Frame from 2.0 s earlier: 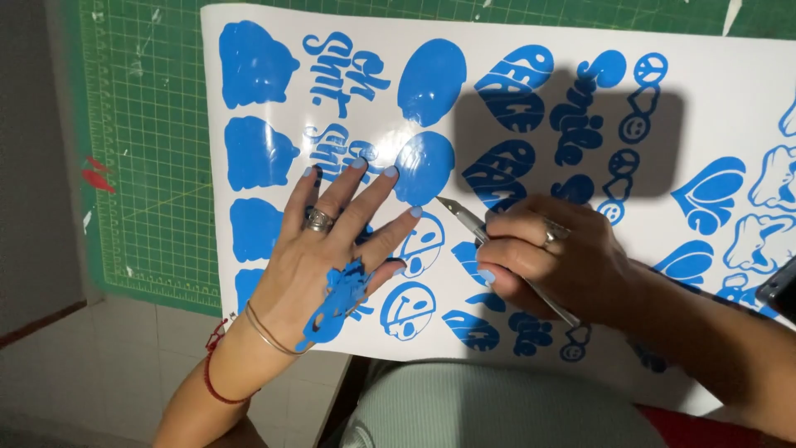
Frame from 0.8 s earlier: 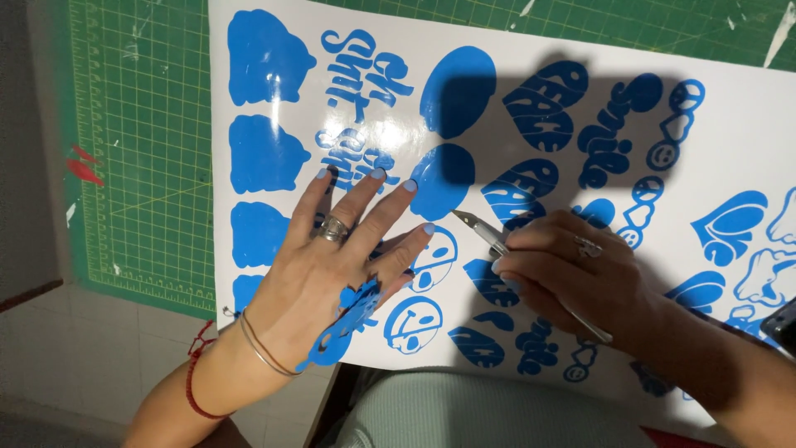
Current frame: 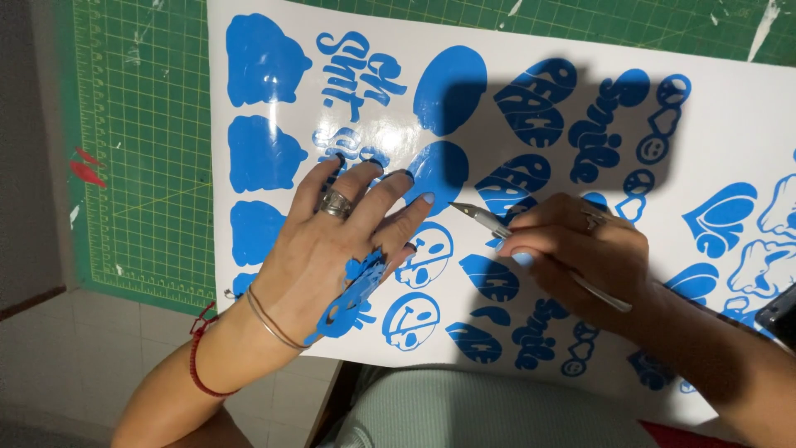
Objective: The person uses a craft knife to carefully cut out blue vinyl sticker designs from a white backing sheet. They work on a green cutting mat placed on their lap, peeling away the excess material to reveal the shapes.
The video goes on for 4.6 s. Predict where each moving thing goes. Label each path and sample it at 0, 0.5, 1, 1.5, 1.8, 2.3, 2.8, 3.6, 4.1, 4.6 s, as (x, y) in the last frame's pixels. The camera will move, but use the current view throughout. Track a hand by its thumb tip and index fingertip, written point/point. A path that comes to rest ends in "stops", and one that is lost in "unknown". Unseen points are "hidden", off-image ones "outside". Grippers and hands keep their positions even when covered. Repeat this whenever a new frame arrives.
silver craft knife: (536, 254) (533, 258) (531, 258) (528, 260) (523, 260) (522, 262) (515, 266) (517, 265) (520, 262) (525, 260)
left hand: (411, 236)/(427, 196) (408, 230)/(424, 207) (406, 229)/(416, 208) (406, 230)/(404, 216) (407, 228)/(402, 217) (404, 222)/(406, 207) (404, 222)/(422, 192) stops
right hand: (519, 250)/(508, 246) (512, 254)/(505, 250) (509, 256)/(504, 253) (513, 259)/(504, 255) (502, 259)/(497, 253) (501, 260)/(495, 252) (489, 264)/(492, 258) (492, 266)/(490, 256) (494, 263)/(491, 254) (503, 260)/(495, 251)

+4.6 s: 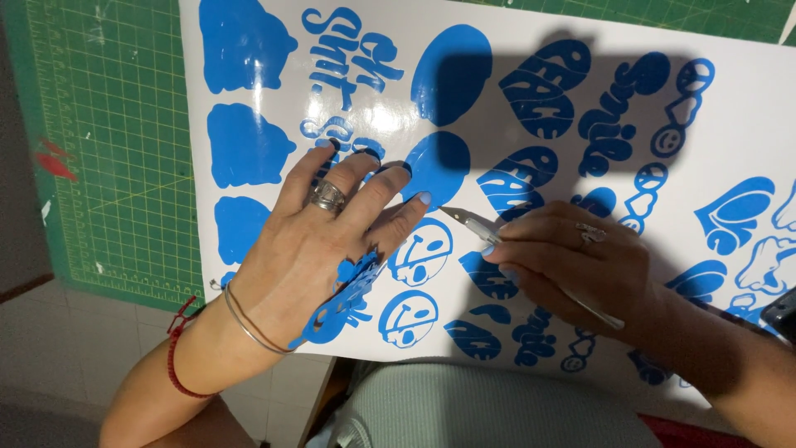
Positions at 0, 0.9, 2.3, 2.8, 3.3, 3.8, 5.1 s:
silver craft knife: (529, 264) (527, 263) (549, 261) (551, 255) stops
clump of blue vinyl scraps: (347, 292) (351, 292) (358, 290) (369, 281) (363, 289) stops
left hand: (411, 245)/(423, 195) (411, 224)/(431, 198) (413, 216)/(431, 198) (407, 208)/(449, 185) (411, 219)/(450, 191) (419, 232)/(439, 197) (430, 251)/(439, 193)
right hand: (505, 264)/(497, 254) (505, 259)/(496, 254) (524, 252)/(519, 254) (523, 246)/(516, 248) (525, 242)/(517, 249) (517, 248)/(513, 245) (528, 240)/(514, 240)

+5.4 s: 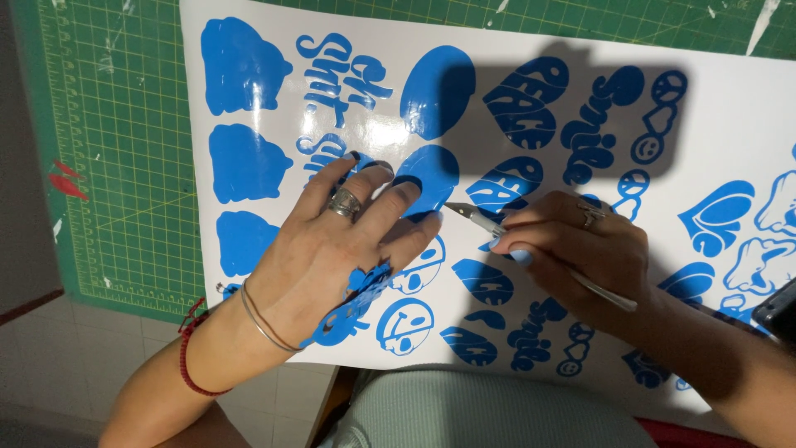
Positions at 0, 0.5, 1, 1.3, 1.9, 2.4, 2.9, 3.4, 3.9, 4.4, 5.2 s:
clump of blue vinyl scraps: (356, 296) (352, 297) (353, 297) (353, 297) (353, 301) (352, 302) (346, 297) (382, 253) (387, 245) (373, 231) (373, 231)
left hand: (418, 231)/(437, 214) (421, 260)/(431, 210) (422, 258)/(430, 207) (421, 257)/(432, 212) (413, 237)/(423, 226) (412, 239)/(424, 225) (417, 248)/(418, 225) (441, 194)/(417, 206) (433, 192)/(426, 206) (410, 185)/(416, 177) (438, 199)/(427, 201)
right hand: (517, 244)/(504, 242) (524, 245)/(509, 245) (514, 249)/(504, 247) (513, 248)/(504, 249) (509, 256)/(496, 253) (505, 257)/(495, 252) (509, 256)/(499, 252) (514, 256)/(496, 247) stops

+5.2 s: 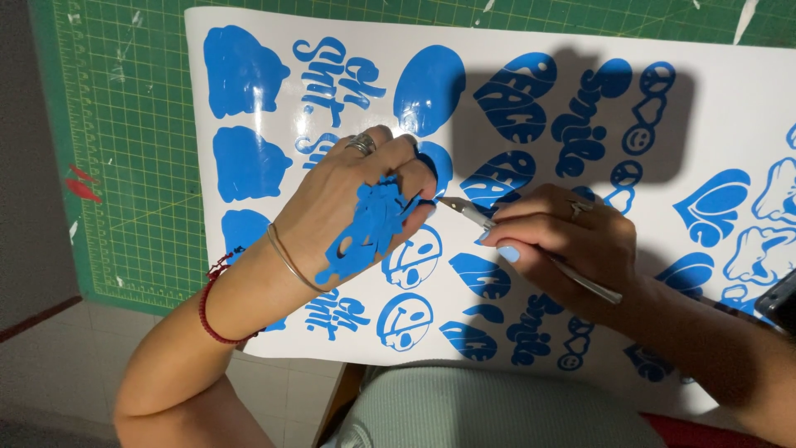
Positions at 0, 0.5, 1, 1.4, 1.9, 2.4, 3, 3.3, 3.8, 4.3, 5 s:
left hand: (433, 194)/(423, 196) (421, 184)/(423, 195) (419, 183)/(421, 199) (419, 184)/(424, 197) (426, 188)/(423, 200) (422, 182)/(424, 194) (415, 183)/(419, 194) (416, 185)/(419, 197) (426, 182)/(415, 192) (417, 178)/(423, 179) (426, 184)/(420, 192)

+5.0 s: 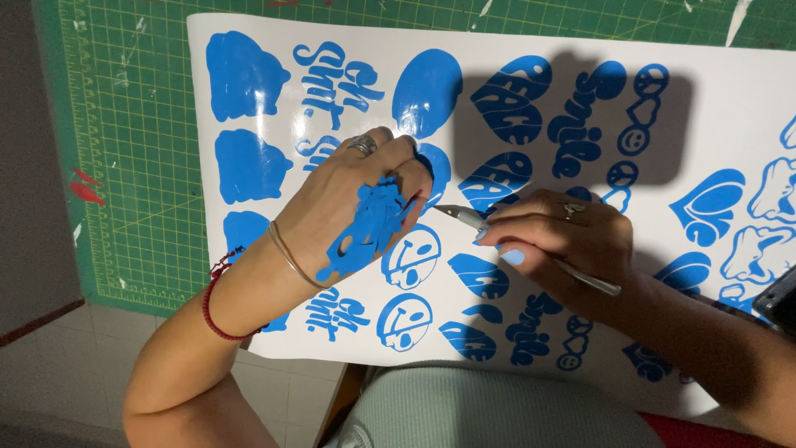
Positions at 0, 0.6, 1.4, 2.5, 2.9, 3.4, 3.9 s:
clump of blue vinyl scraps: (369, 225) (377, 231) (373, 223) (367, 217) (363, 217) (359, 216) (349, 215)
right hand: (510, 250)/(488, 233) (509, 245)/(489, 231) (507, 239)/(490, 233) (511, 234)/(489, 231) (510, 234)/(489, 231) (512, 237)/(497, 233) (511, 250)/(483, 227)

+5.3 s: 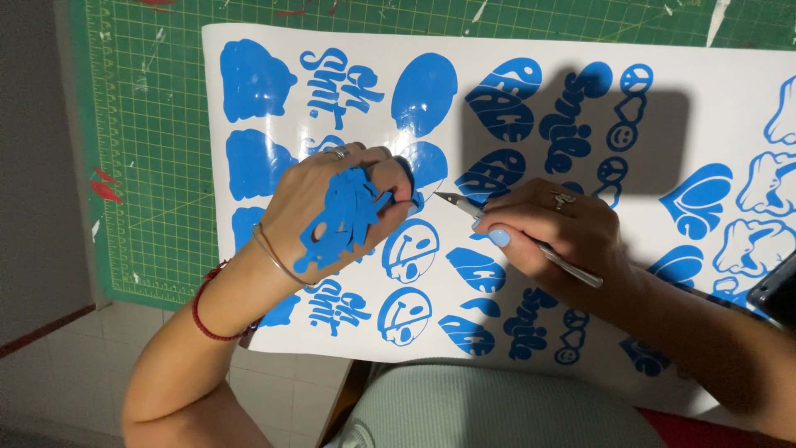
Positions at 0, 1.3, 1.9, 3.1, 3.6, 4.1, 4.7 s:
clump of blue vinyl scraps: (342, 215) (341, 241) (346, 228) (354, 208) (359, 207) (358, 205) (358, 213)
left hand: (409, 200)/(403, 193) (412, 217)/(402, 213) (413, 198)/(411, 190) (414, 178)/(412, 183) (417, 173)/(416, 174) (417, 173)/(417, 179) (430, 204)/(424, 184)
right hand: (502, 227)/(482, 222) (498, 228)/(483, 221) (493, 238)/(475, 230) (499, 240)/(476, 233) (496, 240)/(475, 234) (494, 239)/(475, 233) (472, 248)/(471, 231)

